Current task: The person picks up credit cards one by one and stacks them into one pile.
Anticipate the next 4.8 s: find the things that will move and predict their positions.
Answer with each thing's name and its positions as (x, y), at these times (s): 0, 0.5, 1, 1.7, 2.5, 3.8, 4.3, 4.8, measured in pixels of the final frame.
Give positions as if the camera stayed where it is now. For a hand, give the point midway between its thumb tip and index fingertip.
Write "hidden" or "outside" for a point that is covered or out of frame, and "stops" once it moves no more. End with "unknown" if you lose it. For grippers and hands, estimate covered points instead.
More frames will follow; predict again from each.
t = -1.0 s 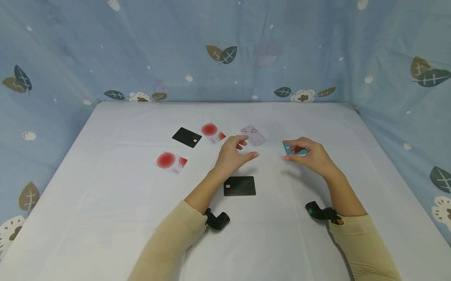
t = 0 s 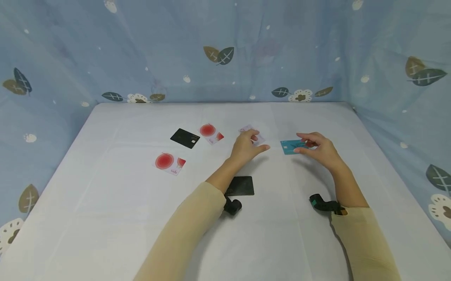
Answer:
left hand: (263, 139) (270, 140) (283, 145) (285, 150) (284, 152) (286, 154) (286, 152) (287, 147)
right hand: (297, 142) (298, 143) (301, 145) (302, 147) (303, 152) (303, 156) (303, 156) (301, 152)

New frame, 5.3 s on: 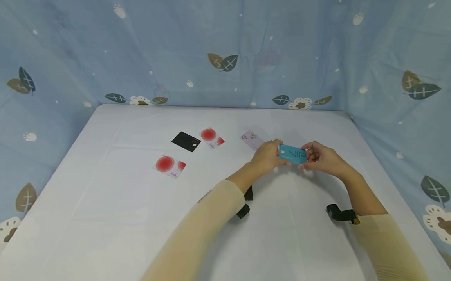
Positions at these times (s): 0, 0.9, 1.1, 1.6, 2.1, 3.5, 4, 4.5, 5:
teal VIP card: (292, 155) (289, 156) (286, 158) (277, 161) (268, 165) (245, 180) (241, 187) (238, 191) (239, 191)
left hand: (286, 153) (282, 155) (278, 157) (268, 162) (259, 165) (235, 183) (230, 190) (226, 195) (226, 195)
right hand: (301, 158) (300, 162) (297, 163) (288, 165) (278, 169) (256, 185) (250, 191) (247, 195) (246, 195)

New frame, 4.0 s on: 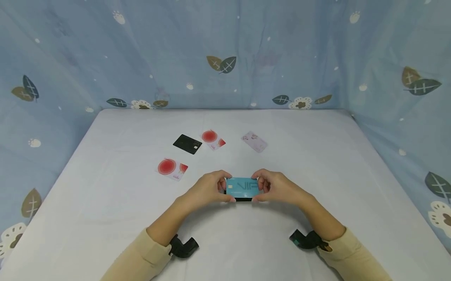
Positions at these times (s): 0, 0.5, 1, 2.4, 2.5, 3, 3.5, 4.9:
left hand: (232, 191) (228, 196) (227, 196) (227, 196) (227, 195) (225, 190) (221, 171) (233, 143)
right hand: (252, 192) (248, 196) (248, 196) (248, 195) (248, 194) (248, 192) (249, 181) (263, 150)

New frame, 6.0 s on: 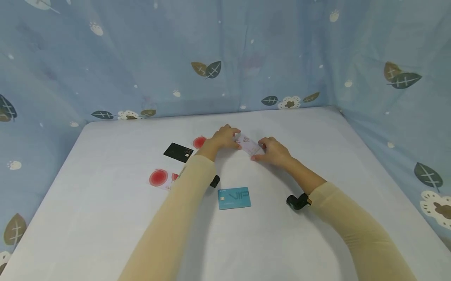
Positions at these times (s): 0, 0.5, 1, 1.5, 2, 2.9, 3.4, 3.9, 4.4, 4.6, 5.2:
pale pink floral card: (248, 145) (250, 147) (249, 147) (248, 146) (247, 144) (241, 149) (237, 159) (234, 171) (233, 181) stops
left hand: (239, 139) (240, 143) (240, 144) (241, 144) (240, 143) (232, 150) (228, 161) (224, 174) (222, 184) stops
right hand: (255, 151) (254, 151) (255, 151) (255, 149) (254, 147) (250, 151) (246, 162) (244, 173) (243, 183) (242, 186) (242, 187)

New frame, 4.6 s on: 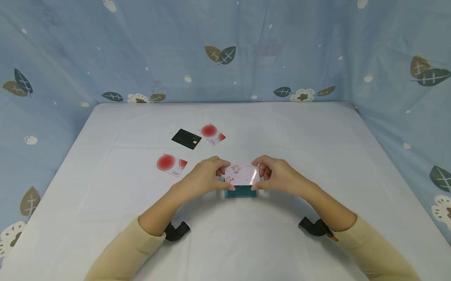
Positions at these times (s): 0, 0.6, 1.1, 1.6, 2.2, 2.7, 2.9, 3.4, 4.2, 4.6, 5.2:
pale pink floral card: (242, 175) (242, 175) (240, 178) (240, 183) (240, 187) (240, 187) (239, 187) (239, 186) (240, 190) stops
left hand: (231, 178) (231, 178) (230, 182) (230, 186) (229, 189) (228, 190) (228, 190) (228, 189) (227, 188) (224, 183) (213, 175)
right hand: (251, 178) (251, 179) (250, 182) (250, 186) (250, 190) (249, 191) (249, 190) (250, 190) (251, 186) (251, 181) (237, 180)

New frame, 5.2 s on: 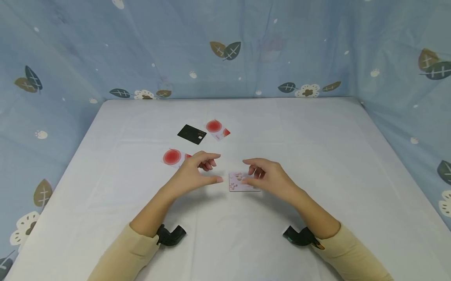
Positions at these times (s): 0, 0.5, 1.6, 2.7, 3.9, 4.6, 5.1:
left hand: (219, 169) (205, 166) (178, 155) (164, 155) stops
right hand: (242, 174) (229, 172) (201, 163) (183, 165) (183, 166) (181, 164) (180, 163)

